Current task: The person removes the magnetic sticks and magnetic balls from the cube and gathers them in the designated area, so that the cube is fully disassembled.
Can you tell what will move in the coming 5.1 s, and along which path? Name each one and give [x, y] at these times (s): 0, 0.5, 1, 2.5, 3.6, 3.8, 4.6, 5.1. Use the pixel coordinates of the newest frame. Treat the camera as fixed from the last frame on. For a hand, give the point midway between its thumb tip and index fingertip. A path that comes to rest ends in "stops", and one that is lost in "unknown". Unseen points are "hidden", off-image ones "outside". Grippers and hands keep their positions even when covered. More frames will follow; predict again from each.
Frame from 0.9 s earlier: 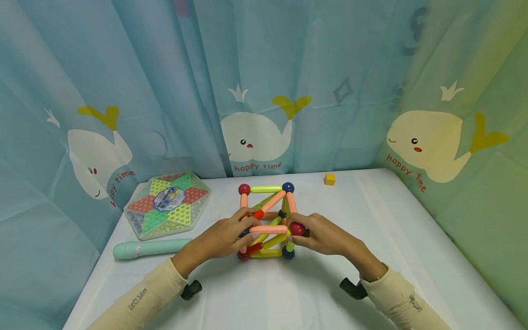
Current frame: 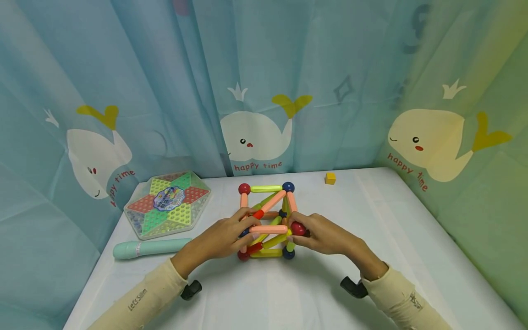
red magnetic ball: [299, 228] [299, 228] [302, 226] [317, 226] [344, 201] [340, 205] [331, 200] [327, 190]
yellow magnetic stick: [277, 240] [278, 242] [281, 241] [299, 250] [359, 231] [357, 225] hidden hidden
right hand: [299, 237] [300, 237] [303, 235] [319, 234] [345, 203] [345, 204] [337, 201] [336, 192]

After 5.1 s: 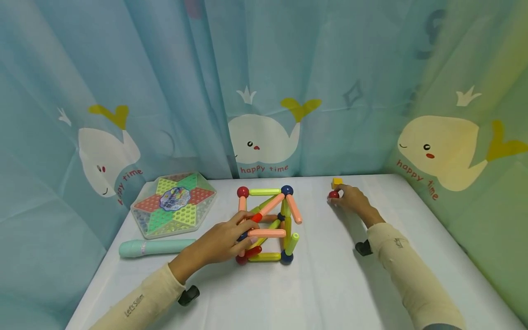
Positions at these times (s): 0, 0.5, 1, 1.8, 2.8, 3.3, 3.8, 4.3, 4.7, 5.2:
yellow magnetic stick: hidden hidden [359, 229] [322, 232] [306, 258] [303, 262] stops
lime green magnetic stick: [292, 244] [292, 244] [292, 244] [292, 244] [292, 244] [292, 244] [291, 249] [297, 243] [309, 247] [322, 259]
right hand: [343, 197] [342, 198] [349, 215] [336, 231] [314, 258] [313, 256] [299, 256] [303, 252] [314, 254] [327, 253]

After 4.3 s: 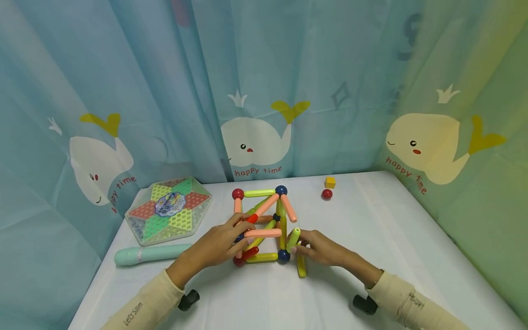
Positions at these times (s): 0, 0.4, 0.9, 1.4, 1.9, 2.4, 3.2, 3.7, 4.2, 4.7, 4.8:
lime green magnetic stick: [293, 239] [305, 243] [318, 254] [312, 258] [308, 259] stops
pink magnetic stick: [289, 208] [289, 208] [289, 208] [289, 208] [289, 208] [289, 208] [289, 208] [290, 208] [292, 208] [300, 217] [306, 220]
right hand: [300, 250] [310, 251] [322, 250] [319, 258] [315, 259] [315, 260] [315, 230] [294, 199] [295, 201] [300, 209] [305, 214]

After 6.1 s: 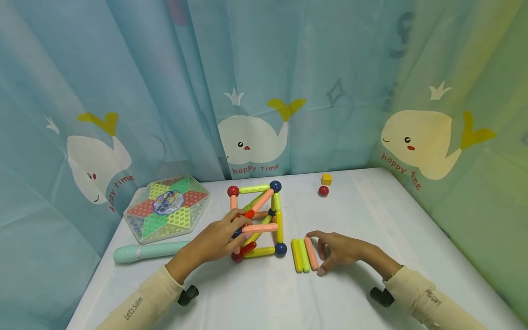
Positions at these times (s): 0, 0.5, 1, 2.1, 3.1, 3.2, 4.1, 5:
pink magnetic stick: [260, 228] [260, 228] [261, 227] [308, 227] [326, 248] [324, 248] [318, 253] [314, 251]
right hand: [322, 254] [321, 252] [280, 232] [320, 227] [336, 251] [332, 248] [327, 246] [253, 251]

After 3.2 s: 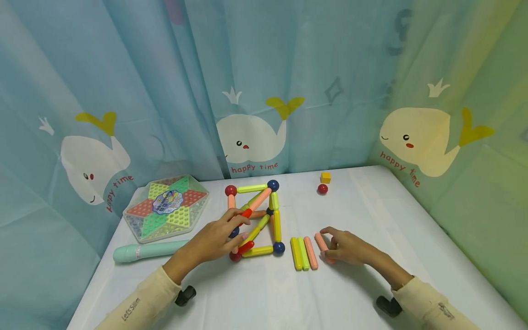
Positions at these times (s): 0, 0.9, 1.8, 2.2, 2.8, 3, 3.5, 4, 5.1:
short red magnetic stick: [246, 247] [246, 247] [246, 247] [244, 247] [259, 246] [273, 243] [293, 228] [308, 217] [303, 221]
right hand: [332, 246] [326, 244] [253, 250] [246, 252] [258, 252] [279, 244] [315, 221] [312, 222] [310, 226]

